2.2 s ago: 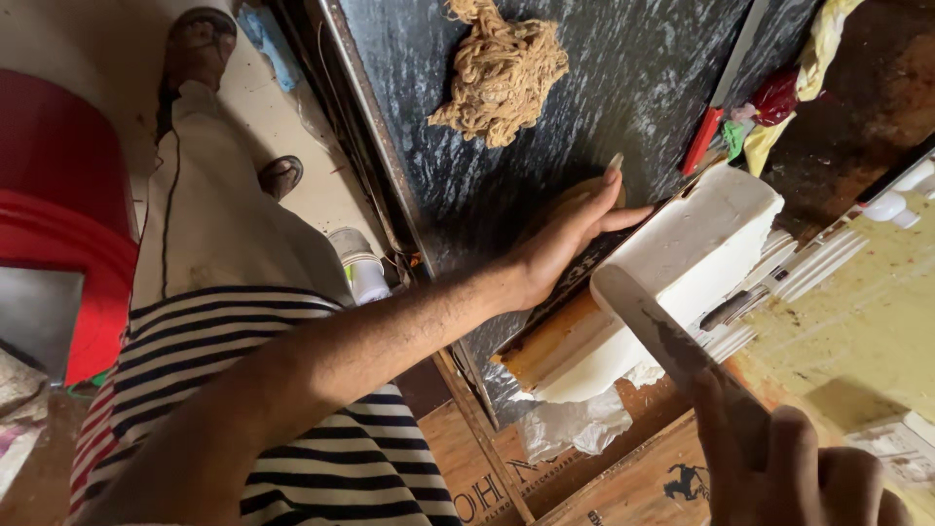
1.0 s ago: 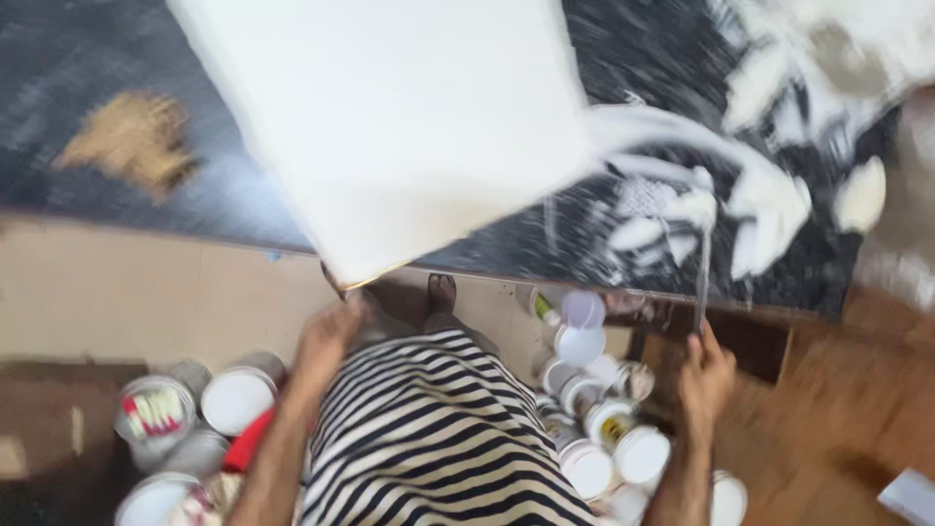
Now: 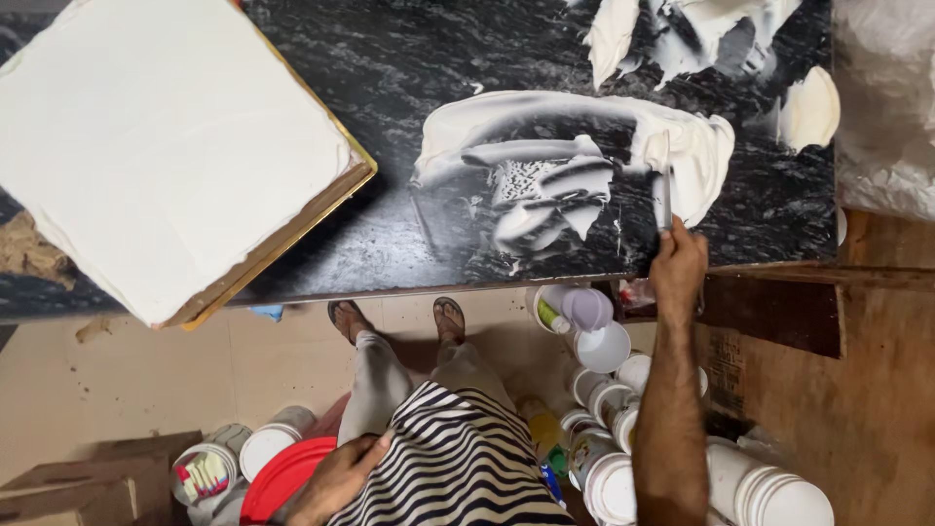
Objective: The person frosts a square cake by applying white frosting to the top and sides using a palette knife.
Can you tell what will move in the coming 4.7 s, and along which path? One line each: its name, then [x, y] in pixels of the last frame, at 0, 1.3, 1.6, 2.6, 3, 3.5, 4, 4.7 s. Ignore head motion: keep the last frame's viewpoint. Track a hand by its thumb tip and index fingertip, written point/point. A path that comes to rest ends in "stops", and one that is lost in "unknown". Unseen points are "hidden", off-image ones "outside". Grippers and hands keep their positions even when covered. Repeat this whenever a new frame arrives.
square white frosted cake on gold board: [164, 146] [207, 153] [282, 96] [310, 62] [317, 71] [328, 93] [343, 42] [237, 102]
blue-handled palette knife: [668, 205] [608, 268] [550, 239] [317, 122] [362, 152] [342, 135] [480, 246] [591, 272]
left hand: [385, 440]/[384, 450] [118, 309]/[190, 234] [221, 250]/[253, 200] [245, 197]/[275, 160] [237, 199]/[275, 158] [180, 189]/[236, 129] [139, 150]/[199, 82] [149, 234]/[212, 181]
right hand: [670, 229]/[679, 211] [623, 292]/[616, 258] unknown

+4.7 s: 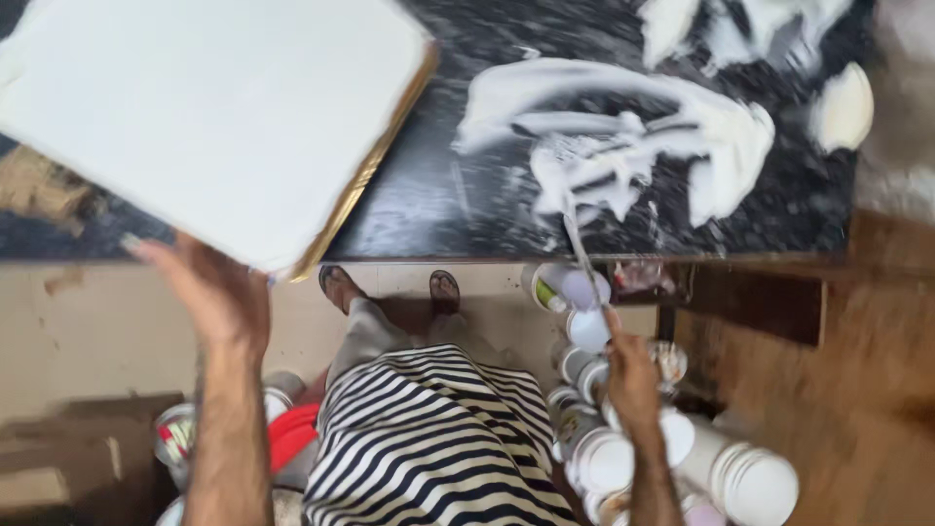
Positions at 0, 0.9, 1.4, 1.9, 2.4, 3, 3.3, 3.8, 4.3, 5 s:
square white frosted cake on gold board: [219, 102] [233, 109] [251, 104] [249, 95] [218, 105] [276, 116] [302, 123] [423, 67] [446, 84] [437, 60]
blue-handled palette knife: [592, 281] [549, 251] [549, 168] [563, 250] [532, 248] [657, 220] [618, 252] [566, 143] outside [611, 108]
left hand: [125, 258]/[194, 192] [417, 305]/[397, 241] [210, 275]/[232, 251] [148, 239]/[191, 192] [105, 244]/[152, 191] [169, 156]/[200, 111] [130, 176]/[174, 108] [207, 138]/[265, 78] [226, 138]/[302, 94] [233, 119]/[307, 74]
right hand: [616, 353]/[610, 315] [559, 280]/[573, 253] [553, 209]/[570, 186] [557, 281]/[571, 251] [526, 276]/[525, 272] [664, 264]/[664, 237] [632, 281]/[625, 256] unknown

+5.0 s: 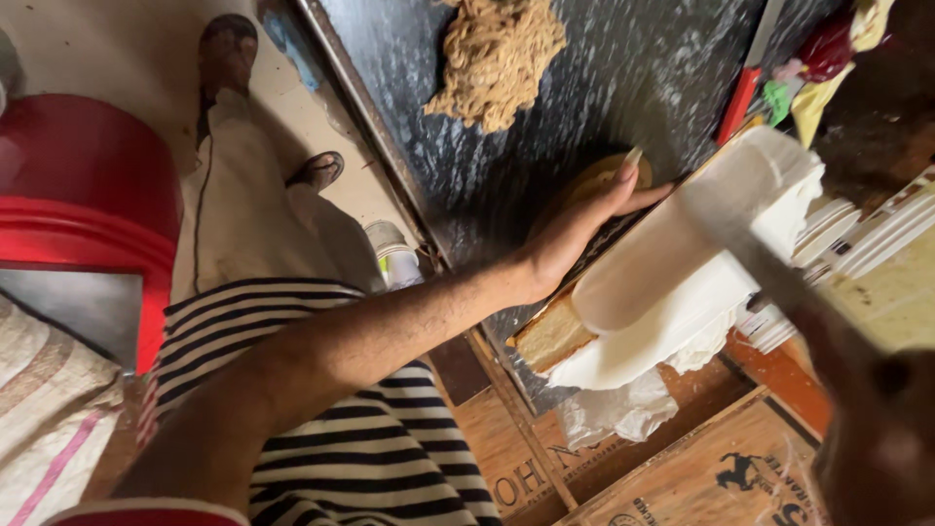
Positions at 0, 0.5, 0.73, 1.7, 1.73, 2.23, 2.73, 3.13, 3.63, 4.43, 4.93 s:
square white frosted cake on gold board: [679, 263] [695, 275] [654, 248] [584, 160] [582, 152] [561, 201] [642, 247] [621, 223] [608, 213] [638, 272] [625, 260]
blue-handled palette knife: [664, 356] [606, 383] [586, 393] [536, 336] [547, 340] [515, 378] [714, 376] [691, 302] [625, 355] [619, 385] [581, 358]
left hand: [623, 167]/[642, 161] [618, 175]/[644, 177] [510, 200]/[545, 176] [445, 259]/[497, 187] [427, 245]/[494, 183] [330, 194]/[464, 158] [433, 211]/[519, 230] [461, 198]/[533, 237] [460, 192]/[541, 235] [518, 170]/[586, 186] [518, 324]/[502, 234]

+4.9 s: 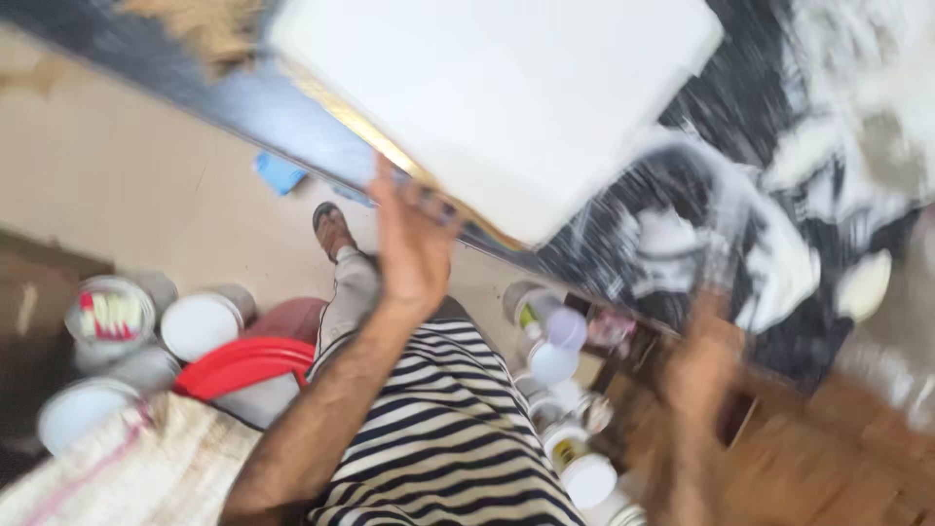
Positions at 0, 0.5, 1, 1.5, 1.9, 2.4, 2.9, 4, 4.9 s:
square white frosted cake on gold board: [497, 80] [457, 25] [458, 38] [470, 36] [498, 46] [504, 37] [494, 64] [498, 13] [509, 6]
blue-handled palette knife: [716, 270] [755, 317] [684, 272] [690, 295] [629, 296] [621, 284] [729, 294] outside outside
left hand: [370, 185]/[388, 143] [378, 160]/[384, 102] [364, 148]/[385, 98] [351, 116]/[380, 85] [351, 94]/[385, 75] [395, 94]/[413, 66] [415, 125]/[411, 98] outside [415, 0]/outside
right hand: [681, 336]/[698, 306] [724, 344]/[746, 331] [661, 324]/[677, 302] [677, 326]/[697, 313] [630, 320]/[631, 305] [612, 308]/[619, 290] [717, 340]/[721, 319] outside outside

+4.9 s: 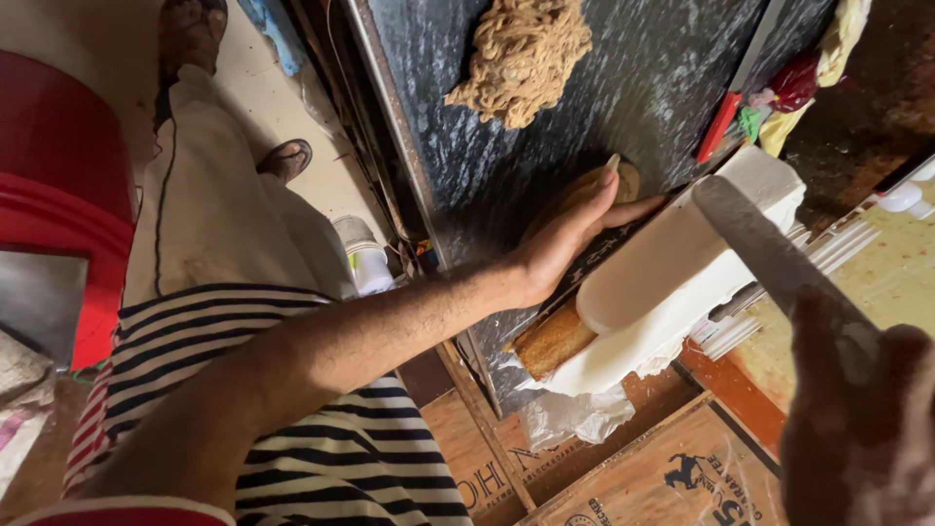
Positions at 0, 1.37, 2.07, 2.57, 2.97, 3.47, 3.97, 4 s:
square white frosted cake on gold board: [665, 278] [687, 359] [577, 292] [582, 276] [608, 300] [694, 323] [708, 294] [708, 294]
blue-handled palette knife: [796, 278] hidden [541, 422] [552, 390] [545, 429] [733, 444] [707, 384] [696, 385]
left hand: [605, 175]/[618, 161] [547, 355]/[609, 316] [464, 415]/[495, 379] [476, 380]/[507, 335] [501, 397]/[531, 294] [541, 298]/[593, 311] [568, 278]/[614, 301] [568, 277]/[614, 301]

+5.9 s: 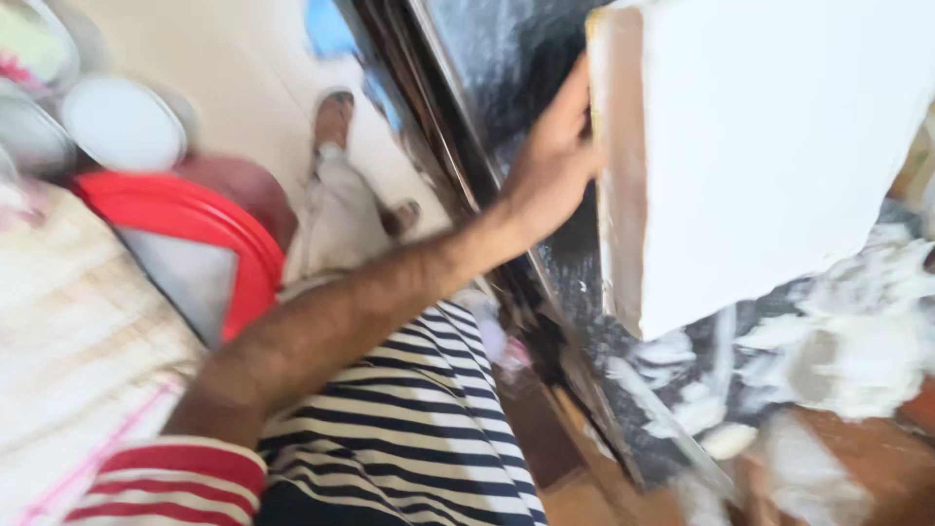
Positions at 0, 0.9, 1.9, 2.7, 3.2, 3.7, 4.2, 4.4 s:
square white frosted cake on gold board: [752, 146] outside outside [641, 42] outside outside outside outside
blue-handled palette knife: [687, 446] [685, 396] [546, 338] [653, 354] [532, 281] [684, 344] [684, 344] hidden
left hand: [624, 133]/[607, 37] [548, 325]/[583, 300] [432, 168]/[434, 132] [475, 139]/[502, 59] [462, 126]/[468, 21] [465, 155]/[473, 68] [347, 168]/[344, 122] [246, 176]/[224, 127]
right hand: [724, 493]/[704, 449] [666, 411]/[689, 404] [540, 381]/[552, 354] [591, 371]/[631, 357] [499, 332]/[529, 309] [754, 287]/[792, 276] outside outside

